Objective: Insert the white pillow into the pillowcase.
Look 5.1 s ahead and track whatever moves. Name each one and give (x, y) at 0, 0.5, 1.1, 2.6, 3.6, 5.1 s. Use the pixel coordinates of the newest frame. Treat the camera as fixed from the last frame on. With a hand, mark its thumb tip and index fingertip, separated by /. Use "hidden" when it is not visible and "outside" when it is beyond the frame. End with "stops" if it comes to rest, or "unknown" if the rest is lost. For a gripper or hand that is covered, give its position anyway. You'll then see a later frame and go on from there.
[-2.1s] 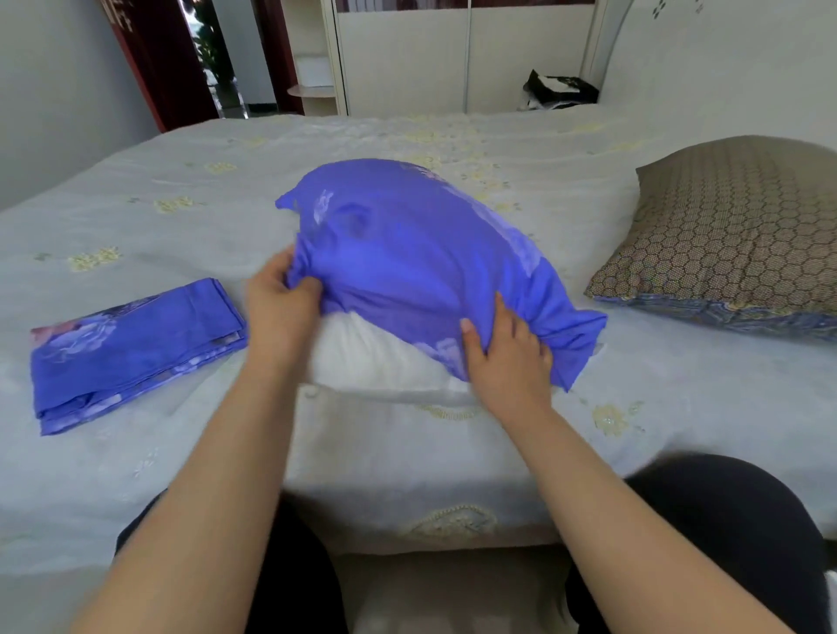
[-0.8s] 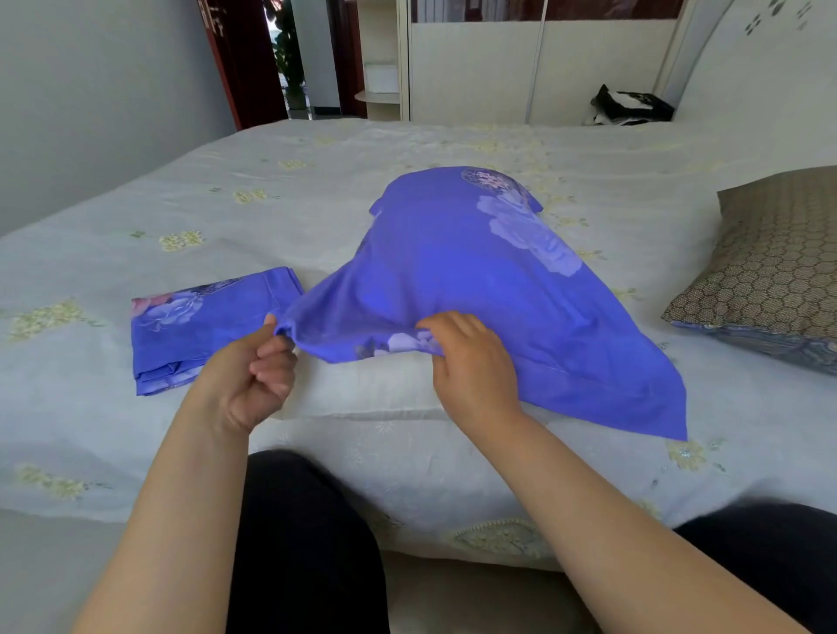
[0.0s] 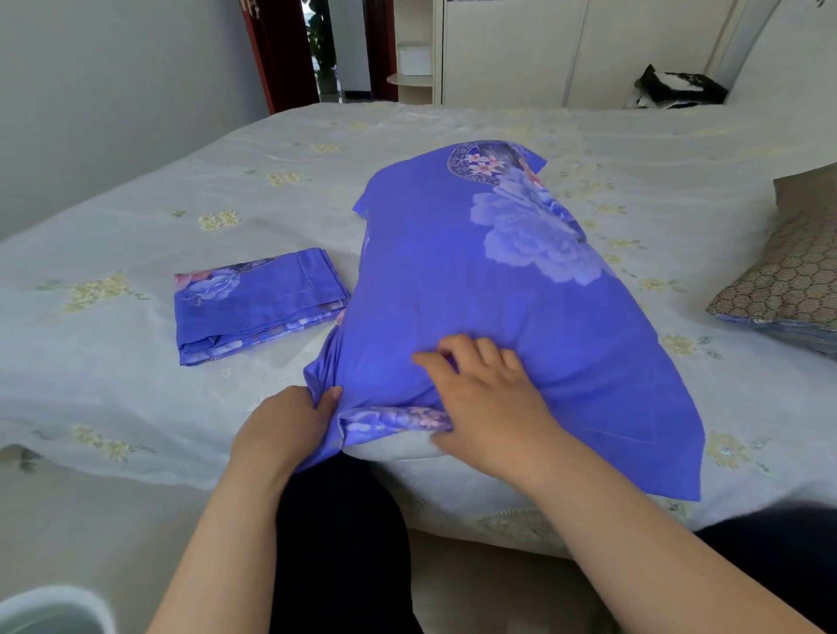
purple floral pillowcase: (490, 307) (510, 298) (515, 308) (564, 291) (542, 303) (569, 279)
white pillow: (392, 447) (524, 488) (535, 543) (539, 416) (426, 401) (575, 409)
left hand: (332, 382)/(308, 410) (501, 476)/(472, 358) (535, 511)/(479, 455) (507, 369)/(519, 367) (394, 308)/(390, 329) (515, 359)/(527, 350)
right hand: (438, 420)/(422, 356) (524, 431)/(548, 443) (552, 434)/(571, 445) (763, 482)/(713, 466) (544, 354)/(571, 317) (654, 287)/(652, 288)

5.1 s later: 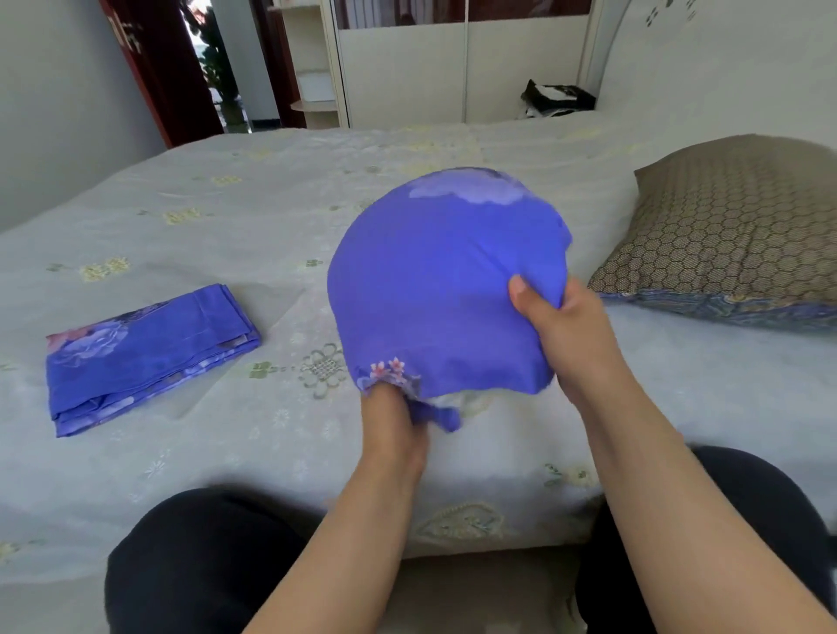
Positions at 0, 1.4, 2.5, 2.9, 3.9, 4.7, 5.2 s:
purple floral pillowcase: (445, 281) (320, 219) (439, 226) (422, 216) (456, 255) (436, 260) (436, 260)
white pillow: (468, 401) (344, 343) (441, 373) (452, 387) (469, 388) (475, 383) (495, 368)
left hand: (410, 364)/(425, 353) (254, 358)/(185, 333) (396, 273)/(376, 246) (431, 307)/(417, 320) (367, 340)/(381, 325) (419, 452)/(405, 391) (383, 394)/(414, 370)
right hand: (512, 278)/(511, 280) (419, 325)/(428, 309) (420, 318)/(426, 286) (432, 318)/(435, 299) (572, 339)/(571, 330) (425, 364)/(416, 338) (416, 455)/(431, 384)

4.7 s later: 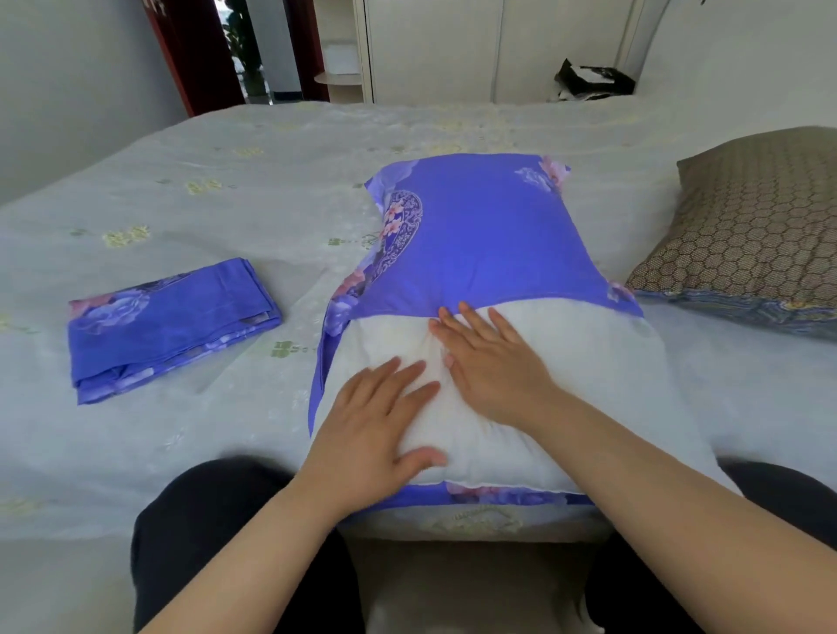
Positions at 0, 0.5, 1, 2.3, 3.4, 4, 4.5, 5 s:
purple floral pillowcase: (477, 248) (477, 248) (462, 388) (481, 225) (481, 225) (481, 225) (481, 225) (460, 362)
white pillow: (504, 379) (528, 365) (475, 292) (553, 347) (472, 327) (484, 331) (481, 289) (484, 266)
left hand: (443, 448)/(429, 383) (409, 386)/(442, 362) (437, 373)/(419, 336) (509, 311)/(505, 277) (428, 299)/(449, 250) (477, 403)/(469, 297) (470, 318)/(461, 287) (463, 274)/(458, 249)
right hand: (452, 356)/(441, 327) (436, 450)/(456, 376) (494, 253)/(498, 262) (672, 411)/(697, 383) (440, 275)/(431, 268) (444, 283)/(467, 281) (541, 281)/(544, 273) (505, 329)/(515, 329)

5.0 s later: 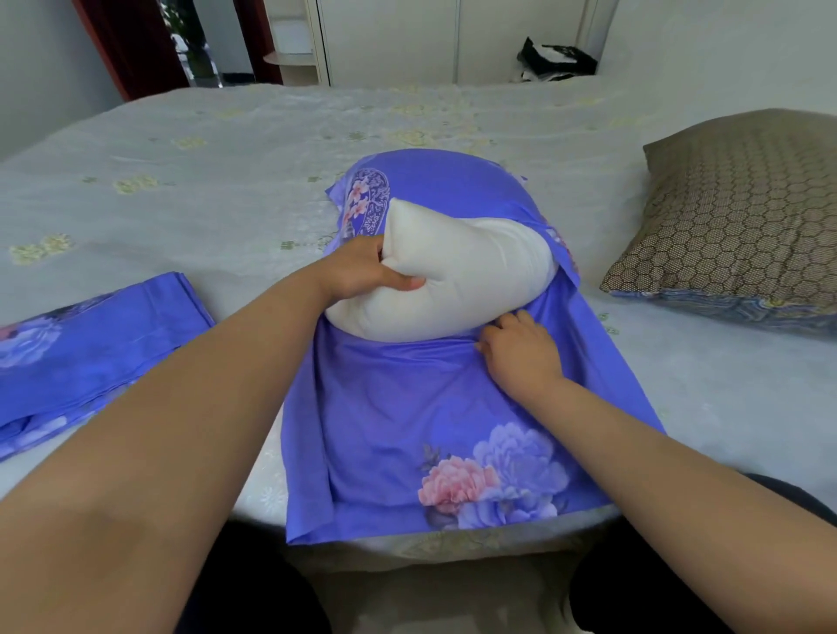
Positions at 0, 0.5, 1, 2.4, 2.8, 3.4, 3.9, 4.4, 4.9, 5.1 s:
purple floral pillowcase: (432, 373) (431, 373) (448, 323) (464, 296) (454, 290) (382, 278) (382, 262) (432, 309) (439, 314) (438, 314)
white pillow: (451, 275) (453, 281) (441, 243) (468, 260) hidden hidden hidden hidden hidden hidden
left hand: (427, 285)/(422, 256) (433, 292)/(427, 261) (457, 292)/(452, 301) (420, 284)/(408, 308) (405, 273)/(389, 291) (311, 240)/(281, 281) (460, 298)/(440, 269) (427, 286)/(424, 288) (432, 303)/(430, 300) (426, 310)/(431, 304)
right hand: (478, 339)/(488, 337) (475, 391)/(489, 364) (472, 257)/(470, 238) (511, 283)/(520, 280) (518, 275)/(554, 276) (433, 247)/(472, 256) (511, 311)/(529, 345) (476, 440)/(473, 425) (524, 401)/(481, 430) (536, 398)/(520, 403)

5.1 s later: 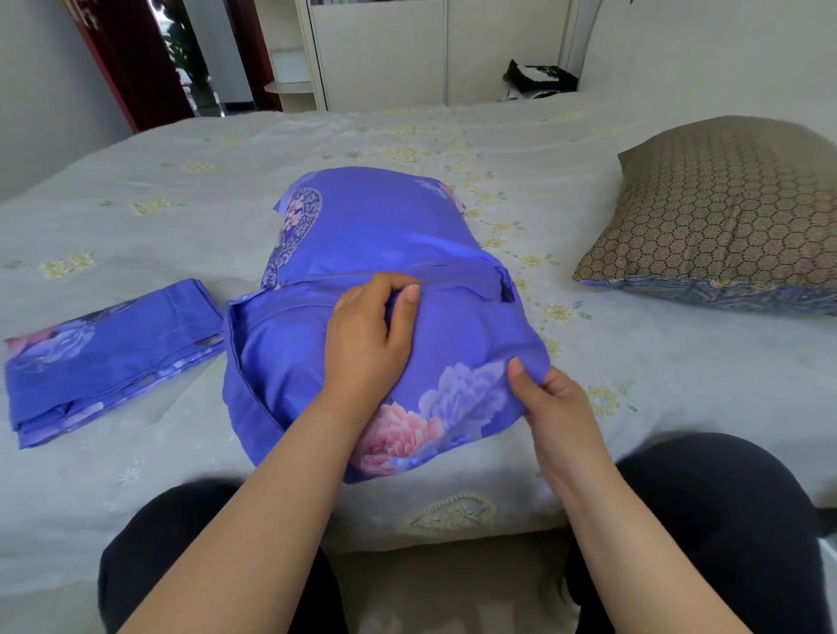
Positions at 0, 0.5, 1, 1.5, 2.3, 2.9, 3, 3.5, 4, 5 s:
purple floral pillowcase: (425, 301) (406, 302) (364, 302) (394, 320) (384, 309) (396, 319) (395, 316) (362, 327) (398, 318) (403, 307)
white pillow: hidden hidden (394, 283) (390, 292) (377, 283) (380, 291) (372, 294) (355, 300) (376, 293) (418, 279)
left hand: (408, 286)/(415, 285) (384, 305)/(373, 308) (421, 309)/(415, 340) (398, 310)/(395, 337) (336, 279)/(348, 294) (369, 313)/(376, 332) (379, 326)/(382, 340) (315, 305)/(331, 333) (367, 307)/(366, 320) (466, 361)/(461, 353)
right hand: (505, 359)/(493, 366) (521, 353)/(525, 377) (494, 322)/(480, 338) (421, 390)/(422, 363) (450, 356)/(414, 323) (437, 342)/(422, 345) (424, 353)/(407, 332) (399, 380)/(384, 339) (437, 410)/(461, 396) (560, 394)/(555, 413)

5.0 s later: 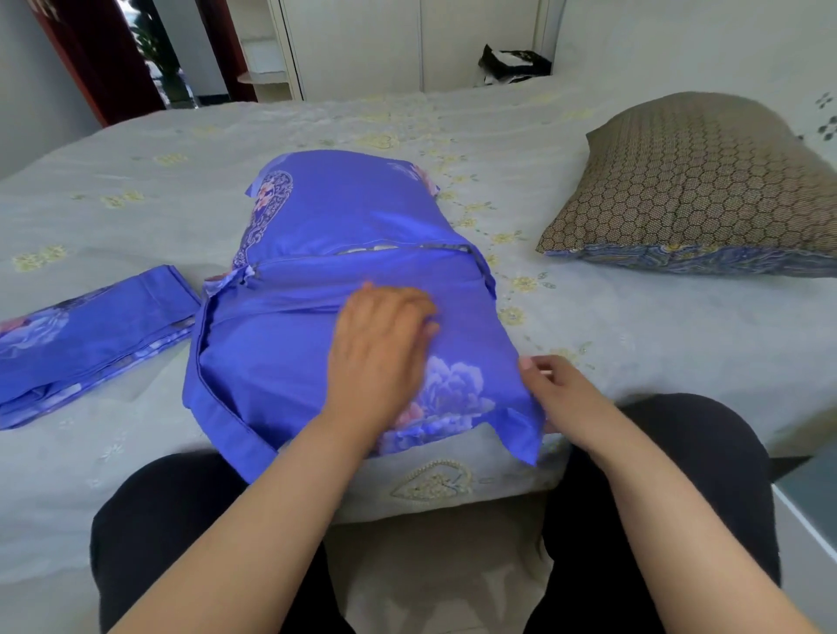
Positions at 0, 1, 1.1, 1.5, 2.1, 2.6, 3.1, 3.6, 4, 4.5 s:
purple floral pillowcase: (366, 275) (371, 302) (361, 300) (354, 275) (372, 279) (364, 281) (345, 265) (338, 281) (347, 275) (358, 324)
white pillow: (379, 247) (385, 258) (386, 253) (395, 227) (388, 230) (380, 232) (354, 225) (368, 229) (377, 231) (367, 249)
left hand: (425, 321)/(421, 315) (367, 332)/(332, 317) (316, 309)/(273, 298) (283, 351)/(294, 318) (285, 399)/(277, 359) (332, 426)/(323, 425) (332, 369)/(288, 324) (329, 304)/(307, 256) (336, 296)/(322, 257) (330, 327)/(314, 308)
right hand: (517, 351)/(515, 371) (411, 296)/(419, 289) (418, 260)/(425, 265) (354, 289)/(376, 273) (350, 340)/(361, 340) (300, 352)/(316, 343) (287, 318)/(306, 321) (306, 237)/(321, 223) (344, 261)/(345, 281) (321, 277)/(340, 274)

